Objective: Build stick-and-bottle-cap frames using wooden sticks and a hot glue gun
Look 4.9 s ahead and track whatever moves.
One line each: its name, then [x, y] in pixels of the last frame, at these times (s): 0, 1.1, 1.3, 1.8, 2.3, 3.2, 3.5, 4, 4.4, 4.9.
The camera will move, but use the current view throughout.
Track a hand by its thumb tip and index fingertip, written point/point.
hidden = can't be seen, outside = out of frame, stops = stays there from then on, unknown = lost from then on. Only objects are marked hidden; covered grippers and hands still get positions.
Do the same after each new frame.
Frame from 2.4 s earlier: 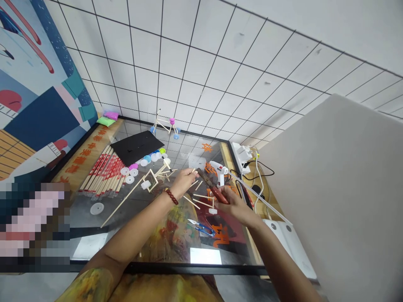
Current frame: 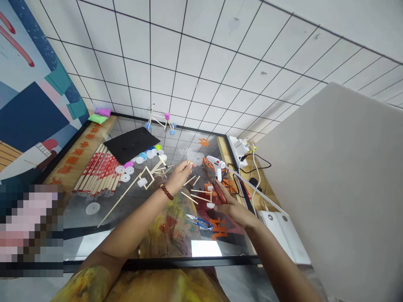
red-handled pliers: [215, 184] [209, 179] [211, 182] [212, 185] [210, 184] [218, 184] [214, 185] [212, 173] stops
bunch of short wooden sticks: [189, 164] [190, 167] [189, 168] [191, 169] [192, 170] [192, 173] [192, 174] [199, 179] stops
left hand: [193, 164]/[196, 168] [194, 167]/[197, 170] [194, 167]/[196, 171] [195, 169]/[194, 177] unknown
right hand: [215, 208]/[213, 180] [210, 199]/[212, 173] [211, 202]/[209, 179] [212, 205]/[210, 181] [211, 196]/[207, 184] [218, 195]/[213, 177] [210, 201]/[211, 177] [202, 187]/[216, 164] [201, 187]/[216, 164] [206, 189]/[217, 169]

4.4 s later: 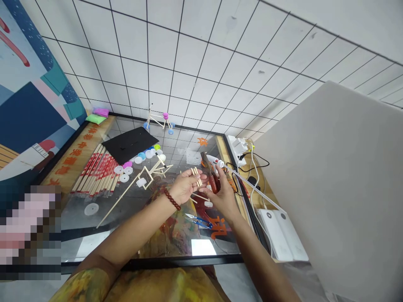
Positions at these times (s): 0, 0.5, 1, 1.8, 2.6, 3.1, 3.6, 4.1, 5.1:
red-handled pliers: [211, 172] [212, 173] [231, 204] [237, 216] [238, 211] [220, 186] [217, 176] [213, 184] [226, 184]
right hand: [200, 187]/[215, 163] [205, 188]/[216, 168] [225, 216]/[231, 198] [234, 224]/[239, 211] [233, 222]/[238, 206] [214, 206]/[213, 199] [201, 186]/[209, 188] [213, 200]/[207, 189] [219, 194]/[218, 193]

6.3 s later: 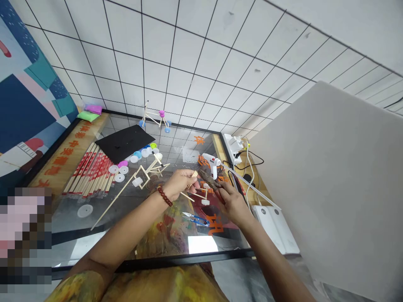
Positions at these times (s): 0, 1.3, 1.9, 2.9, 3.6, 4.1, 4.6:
red-handled pliers: [213, 186] [214, 187] [213, 188] [216, 185] [231, 208] [233, 209] [237, 214]
bunch of short wooden sticks: [193, 176] [194, 174] [192, 173] [196, 174] [190, 173] [191, 177] [185, 176]
left hand: [200, 178]/[200, 180] [196, 177]/[200, 178] [198, 175]/[199, 178] [201, 177]/[202, 180] [197, 171]/[195, 171] [199, 175]/[197, 174] [192, 180]/[189, 181]
right hand: [215, 196]/[214, 196] [217, 203]/[209, 193] [214, 202]/[212, 202] [217, 198]/[224, 204] [228, 220]/[232, 205] [227, 214]/[232, 203] [216, 216]/[214, 210]

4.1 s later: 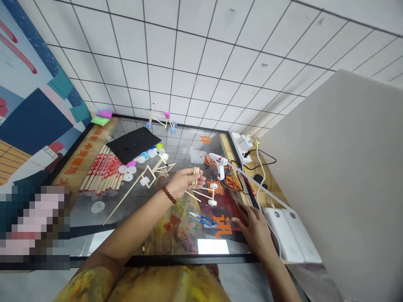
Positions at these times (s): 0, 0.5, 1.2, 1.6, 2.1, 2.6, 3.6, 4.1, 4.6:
bunch of short wooden sticks: [196, 175] [190, 175] [178, 208] stops
left hand: [203, 174]/[202, 173] [197, 179]/[194, 180] [172, 197]/[178, 197] [149, 177]/[143, 162] [153, 183]/[139, 161] [155, 184]/[140, 162] [156, 179]/[147, 158] stops
right hand: [234, 214]/[240, 203] [222, 215]/[220, 209] [200, 215]/[199, 215] [193, 200]/[192, 199] [192, 185]/[190, 185] [176, 196]/[175, 193] [175, 174]/[174, 168] stops

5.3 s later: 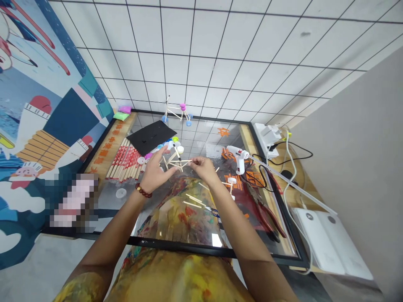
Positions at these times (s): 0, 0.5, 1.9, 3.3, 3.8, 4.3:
forked stick frame with white bottle caps: [173, 161] [178, 163] [180, 165] [175, 164] stops
left hand: [176, 167]/[169, 147] [181, 165]/[181, 165] [181, 164]/[183, 165] [176, 176]/[171, 147] stops
right hand: [188, 163]/[187, 164] [191, 168]/[192, 169] [191, 170]/[191, 170] [225, 179]/[223, 176] [247, 199]/[244, 197] [221, 188]/[219, 187]

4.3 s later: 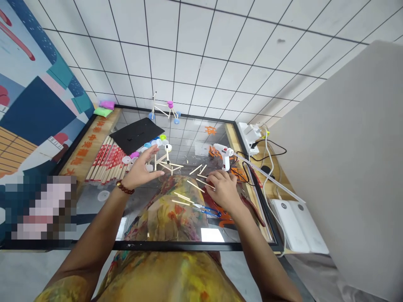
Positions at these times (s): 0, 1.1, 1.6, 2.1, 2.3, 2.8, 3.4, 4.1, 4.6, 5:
stick axle frame with two white cap wheels: [210, 182] [177, 163] [177, 162] [179, 163] stops
left hand: [164, 173]/[158, 145] [162, 159]/[159, 157] [166, 159]/[163, 158] [168, 159]/[166, 159] [168, 160]/[166, 159] [168, 159]/[166, 159] [169, 167]/[164, 151] [164, 172]/[162, 151] stops
right hand: [208, 184]/[207, 184] [182, 165]/[182, 166] [183, 166]/[183, 165] [184, 166]/[184, 164] [182, 165]/[183, 163] [182, 165]/[180, 159] [182, 165]/[182, 160] stops

